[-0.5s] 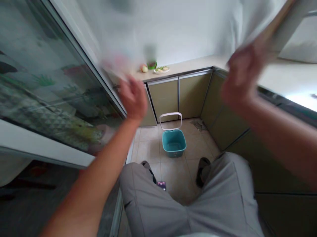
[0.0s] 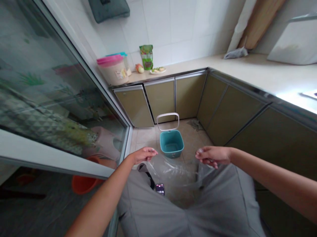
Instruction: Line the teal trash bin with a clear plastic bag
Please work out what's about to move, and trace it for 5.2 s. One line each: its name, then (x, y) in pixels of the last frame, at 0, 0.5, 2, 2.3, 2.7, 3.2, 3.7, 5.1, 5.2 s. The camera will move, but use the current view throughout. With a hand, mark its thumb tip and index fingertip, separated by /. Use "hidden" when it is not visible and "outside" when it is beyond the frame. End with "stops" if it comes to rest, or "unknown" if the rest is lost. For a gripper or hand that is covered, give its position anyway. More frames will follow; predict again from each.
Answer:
clear plastic bag: (176, 176) (172, 135) (172, 134) (174, 141) (177, 142) (175, 140) (162, 129) (171, 130) (172, 131)
left hand: (156, 153)/(157, 151) (145, 126)/(145, 109) (147, 137)/(146, 120) (152, 142)/(151, 128) (156, 134)/(157, 131) (155, 130)/(155, 127) (153, 125)/(154, 123) (164, 133)/(164, 133) (164, 133)/(164, 133)
right hand: (195, 158)/(201, 160) (189, 109)/(188, 110) (198, 136)/(195, 124) (198, 142)/(196, 138) (200, 131)/(204, 125) (166, 141)/(166, 143) unknown

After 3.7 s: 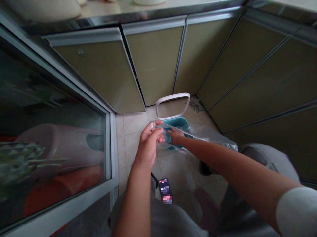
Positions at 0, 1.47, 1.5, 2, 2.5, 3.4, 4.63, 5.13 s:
clear plastic bag: (186, 139) (180, 123) (181, 123) (180, 127) (181, 133) (179, 135) stops
left hand: (164, 129)/(163, 123) (170, 128)/(170, 127) (169, 129)/(169, 127) (168, 131)/(171, 128) (182, 144)/(184, 142) (166, 146)/(167, 146) (161, 149)/(162, 150) (163, 151)/(164, 152)

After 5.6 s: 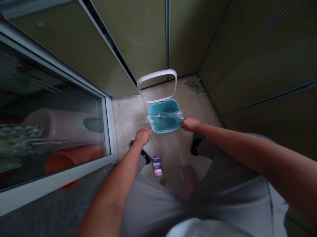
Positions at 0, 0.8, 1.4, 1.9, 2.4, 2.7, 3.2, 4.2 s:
clear plastic bag: (165, 120) (166, 117) (167, 119) (168, 126) (169, 127) (169, 127) (170, 127) (167, 125)
teal trash bin: (165, 117) (165, 117) (166, 116) (167, 125) stops
white hinged bin rim: (157, 86) (157, 86) (157, 91) (168, 93) (152, 90) stops
left hand: (150, 133)/(151, 134) (147, 130)/(148, 127) (155, 126)/(152, 124) (152, 131)/(153, 129) (154, 131)/(151, 132) (154, 125)/(150, 121) (156, 121)/(156, 121) (152, 115)/(150, 116)
right hand: (183, 128)/(183, 129) (183, 123)/(183, 125) (183, 119)/(184, 121) (174, 105)/(174, 110) (176, 105)/(176, 107) (177, 105)/(177, 108) (177, 110)/(178, 112) (179, 116)/(182, 120)

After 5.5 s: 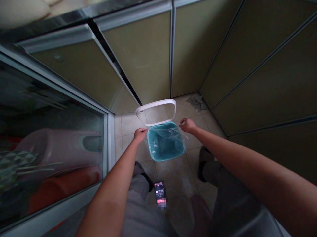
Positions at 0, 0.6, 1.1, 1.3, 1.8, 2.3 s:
left hand: (148, 129)/(146, 134) (149, 129)/(146, 134) (150, 127)/(148, 131) (150, 126)/(148, 130) (145, 125)/(146, 127) (140, 121)/(143, 124)
right hand: (179, 126)/(180, 124) (177, 125)/(178, 126) (175, 124)/(178, 125) (175, 124)/(178, 124) (177, 124)/(179, 123) (176, 114)/(173, 110)

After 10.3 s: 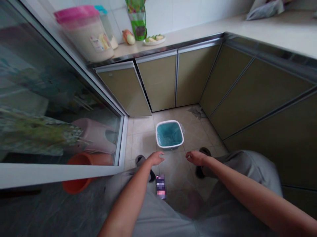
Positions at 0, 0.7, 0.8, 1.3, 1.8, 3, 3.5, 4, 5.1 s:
white hinged bin rim: (169, 134) (169, 134) (169, 134) (169, 134) (169, 134) (170, 133) (167, 125) (166, 112) (165, 113)
left hand: (164, 159)/(164, 154) (154, 110)/(135, 87) (157, 114)/(142, 95) (153, 118)/(138, 102) (157, 155)/(157, 149) (160, 160)/(162, 148) (159, 158)/(161, 147) (159, 156)/(161, 147) (152, 136)/(154, 138)
right hand: (188, 158)/(186, 158) (187, 112)/(188, 95) (184, 114)/(185, 97) (182, 119)/(187, 99) (178, 143)/(176, 143) (177, 144)/(175, 145) (175, 126)/(174, 126) (171, 108)/(169, 102) (188, 132)/(187, 133)

